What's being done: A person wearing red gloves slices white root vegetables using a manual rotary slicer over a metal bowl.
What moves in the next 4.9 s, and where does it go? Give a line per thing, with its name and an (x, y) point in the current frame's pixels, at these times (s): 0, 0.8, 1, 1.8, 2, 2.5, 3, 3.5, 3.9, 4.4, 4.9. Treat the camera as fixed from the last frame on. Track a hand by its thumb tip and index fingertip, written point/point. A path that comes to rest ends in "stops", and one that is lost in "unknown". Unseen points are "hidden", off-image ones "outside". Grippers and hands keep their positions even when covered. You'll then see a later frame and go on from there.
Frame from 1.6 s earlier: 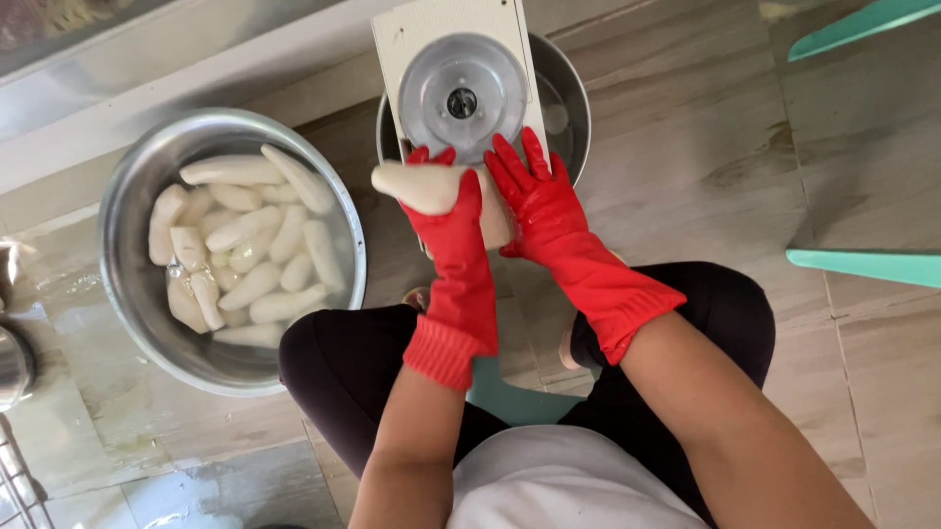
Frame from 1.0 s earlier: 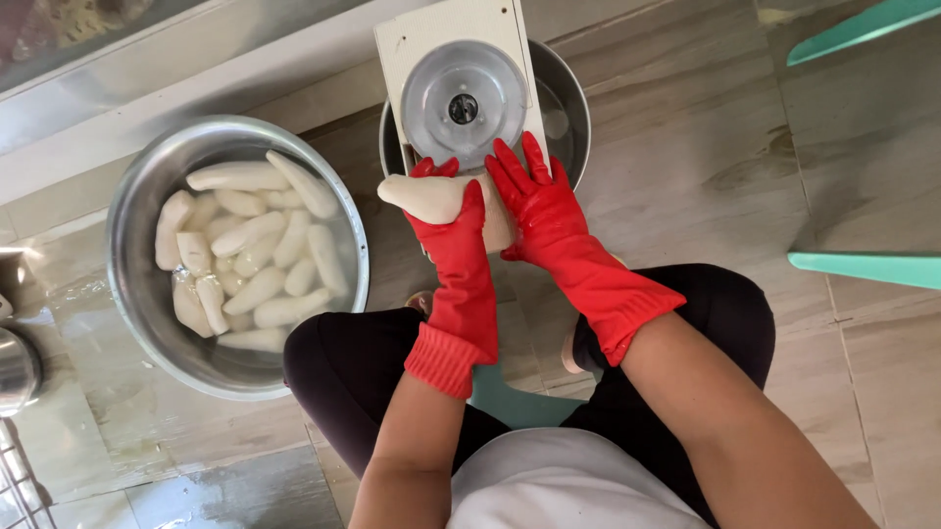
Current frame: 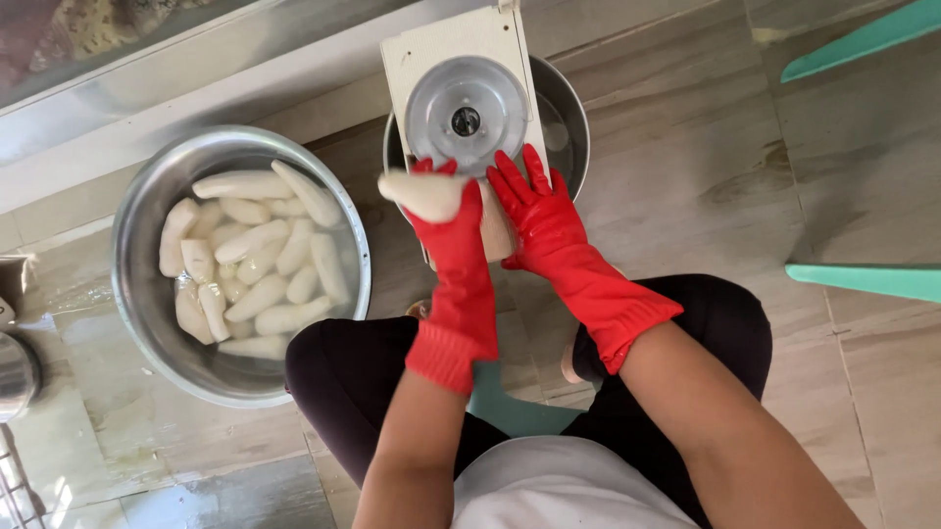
peeled white root vegetable: (425, 193) (424, 155) (425, 159) (425, 178) (421, 130) (420, 135) (425, 149) (424, 164) (432, 204) (426, 131) (431, 215)
left hand: (480, 167)/(408, 160) (480, 153)/(422, 132) (473, 159)/(420, 146) (439, 164)/(425, 157) (468, 135)/(410, 116) (474, 131)/(408, 124) (476, 157)/(425, 132) (462, 158)/(431, 158) (483, 170)/(432, 143) (475, 122)/(395, 95) (476, 206)/(430, 187)

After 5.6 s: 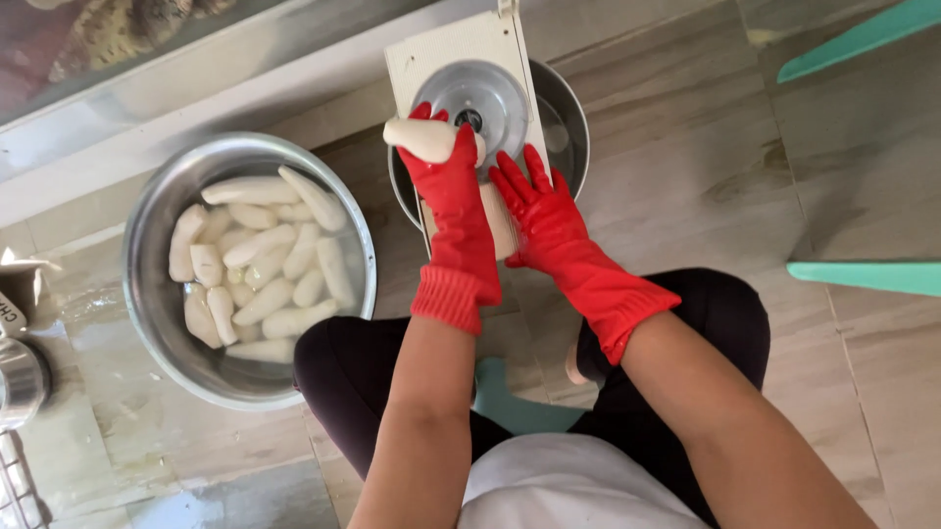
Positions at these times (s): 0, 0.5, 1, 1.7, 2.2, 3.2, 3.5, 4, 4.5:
peeled white root vegetable: (426, 140) (428, 164) (433, 184) (428, 153) (434, 193) (431, 132) (436, 208) (434, 200) (431, 168)
left hand: (466, 132)/(419, 119) (478, 164)/(429, 141) (483, 174)/(444, 162) (475, 145)/(423, 131) (478, 183)/(429, 166) (473, 131)/(420, 115) (478, 199)/(435, 182) (478, 198)/(427, 176) (482, 167)/(437, 147)

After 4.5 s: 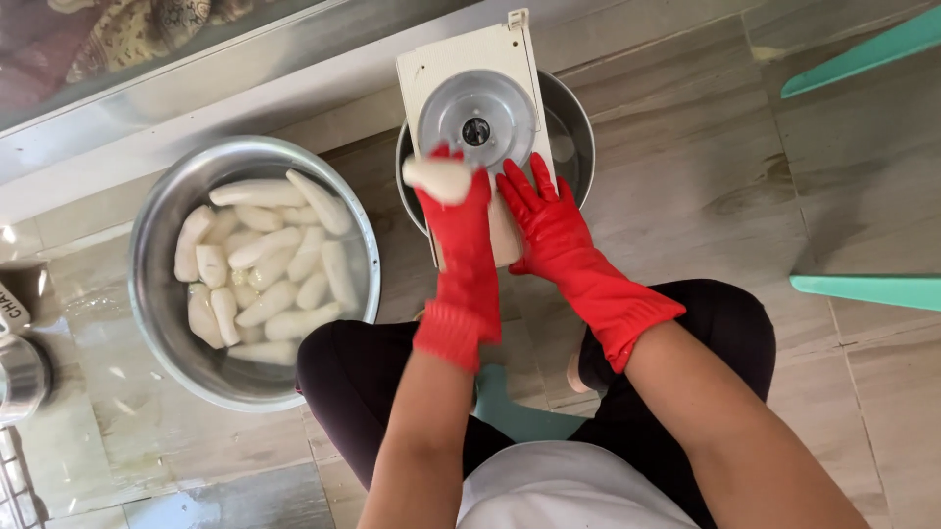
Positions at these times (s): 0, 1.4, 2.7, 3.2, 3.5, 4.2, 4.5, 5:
peeled white root vegetable: (440, 178) (446, 190) (439, 154) (442, 174) (443, 176) (456, 215) (444, 150) (448, 190)
left hand: (489, 177)/(446, 157) (491, 190)/(454, 169) (480, 152)/(429, 137) (489, 176)/(444, 158) (488, 172)/(451, 154) (489, 205)/(468, 185) (478, 146)/(437, 129) (487, 189)/(447, 172)

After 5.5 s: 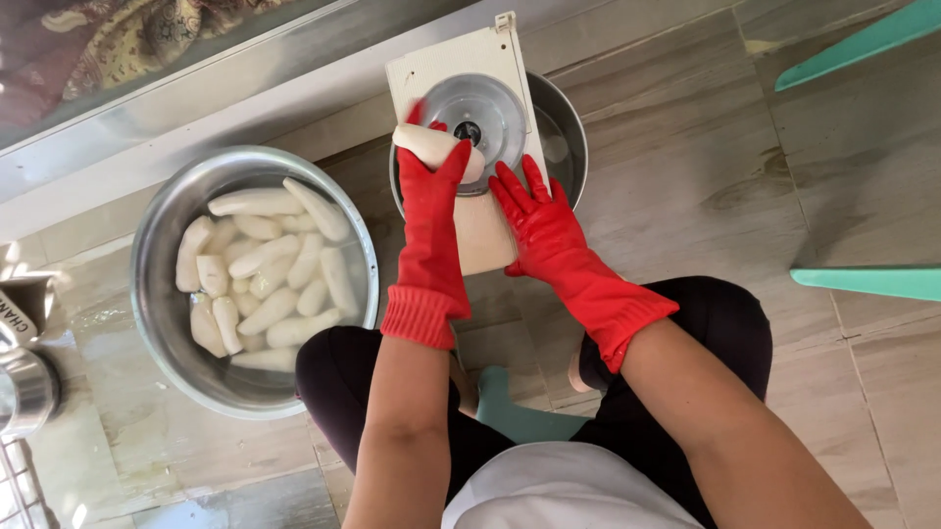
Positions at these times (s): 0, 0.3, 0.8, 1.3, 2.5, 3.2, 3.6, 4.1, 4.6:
peeled white root vegetable: (435, 150) (437, 192) (435, 150) (433, 161) (433, 160) (435, 145) (434, 188) (443, 219) (436, 187)
left hand: (471, 140)/(418, 108) (479, 180)/(451, 161) (472, 133)/(442, 126) (473, 146)/(439, 139) (471, 145)/(434, 138) (473, 129)/(437, 121) (480, 174)/(442, 165) (481, 202)/(449, 192) (478, 175)/(448, 164)

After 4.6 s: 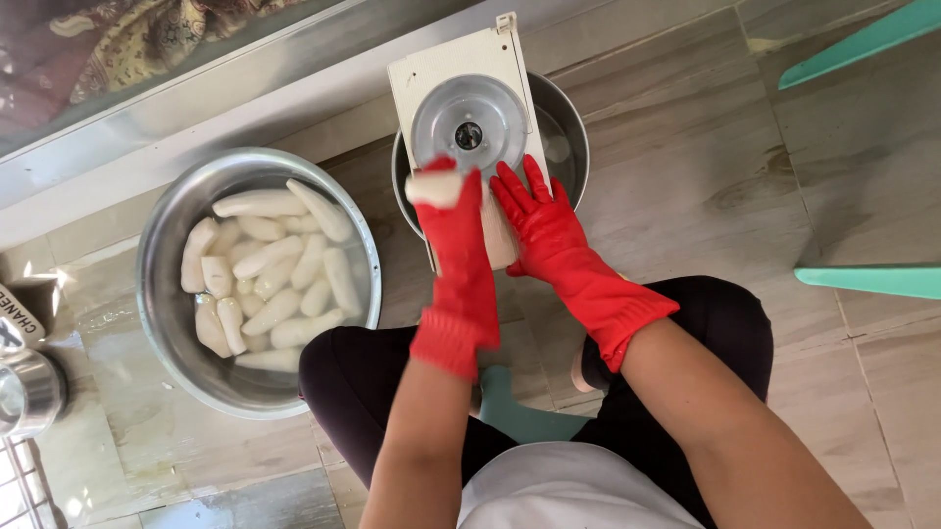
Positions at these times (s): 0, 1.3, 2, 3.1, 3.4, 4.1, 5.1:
peeled white root vegetable: (437, 188) (448, 214) (438, 164) (440, 147) (447, 209) (442, 170) (477, 183)
left hand: (479, 176)/(449, 165) (488, 210)/(463, 194) (478, 146)/(449, 135) (480, 132)/(448, 123) (477, 192)/(447, 179) (484, 163)/(457, 144) (521, 173)/(499, 160)
right hand: (512, 272)/(494, 187) (510, 271)/(494, 185) (512, 272)/(495, 186) (511, 270)/(494, 184) (509, 272)/(493, 184) (508, 272)/(492, 183) (498, 357)/(499, 343)

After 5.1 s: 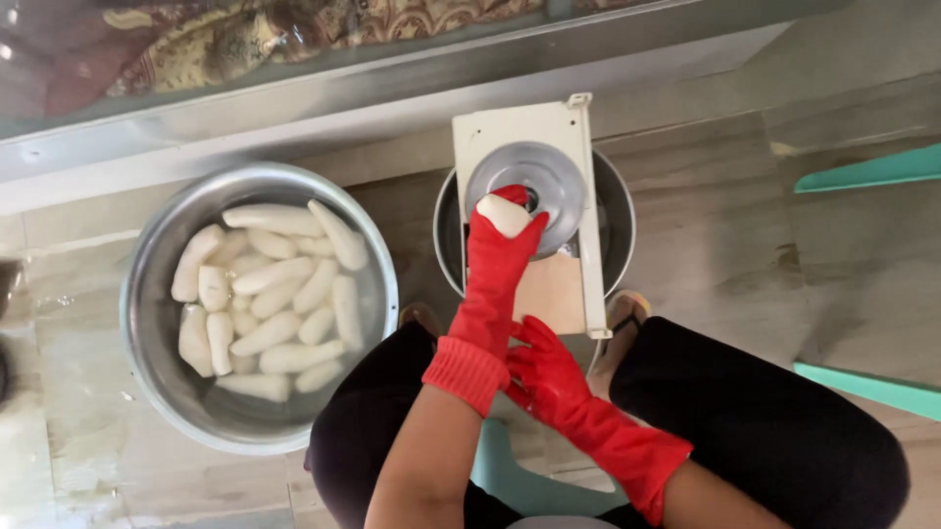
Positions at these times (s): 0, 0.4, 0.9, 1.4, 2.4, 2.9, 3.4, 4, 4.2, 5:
peeled white root vegetable: (504, 215) (491, 248) (499, 262) (483, 207) (491, 225) (489, 169) (489, 198) (490, 190) (493, 170) (490, 230)
teal plastic stool: (541, 489) (484, 475) (502, 476) (537, 368) stops
left hand: (546, 213)/(527, 198) (534, 244)/(513, 217) (538, 264)/(517, 239) (501, 216)/(474, 182) (520, 215)/(496, 203) (520, 162)/(500, 150) (526, 191)/(502, 176) (530, 185)/(504, 168) (527, 164)/(505, 150) (517, 216)/(497, 207)
right hand: (492, 380)/(496, 366) (476, 462)/(492, 448) (478, 465)/(523, 459) (451, 379)/(456, 372) (513, 261)/(528, 194) (513, 279)/(530, 193) stops

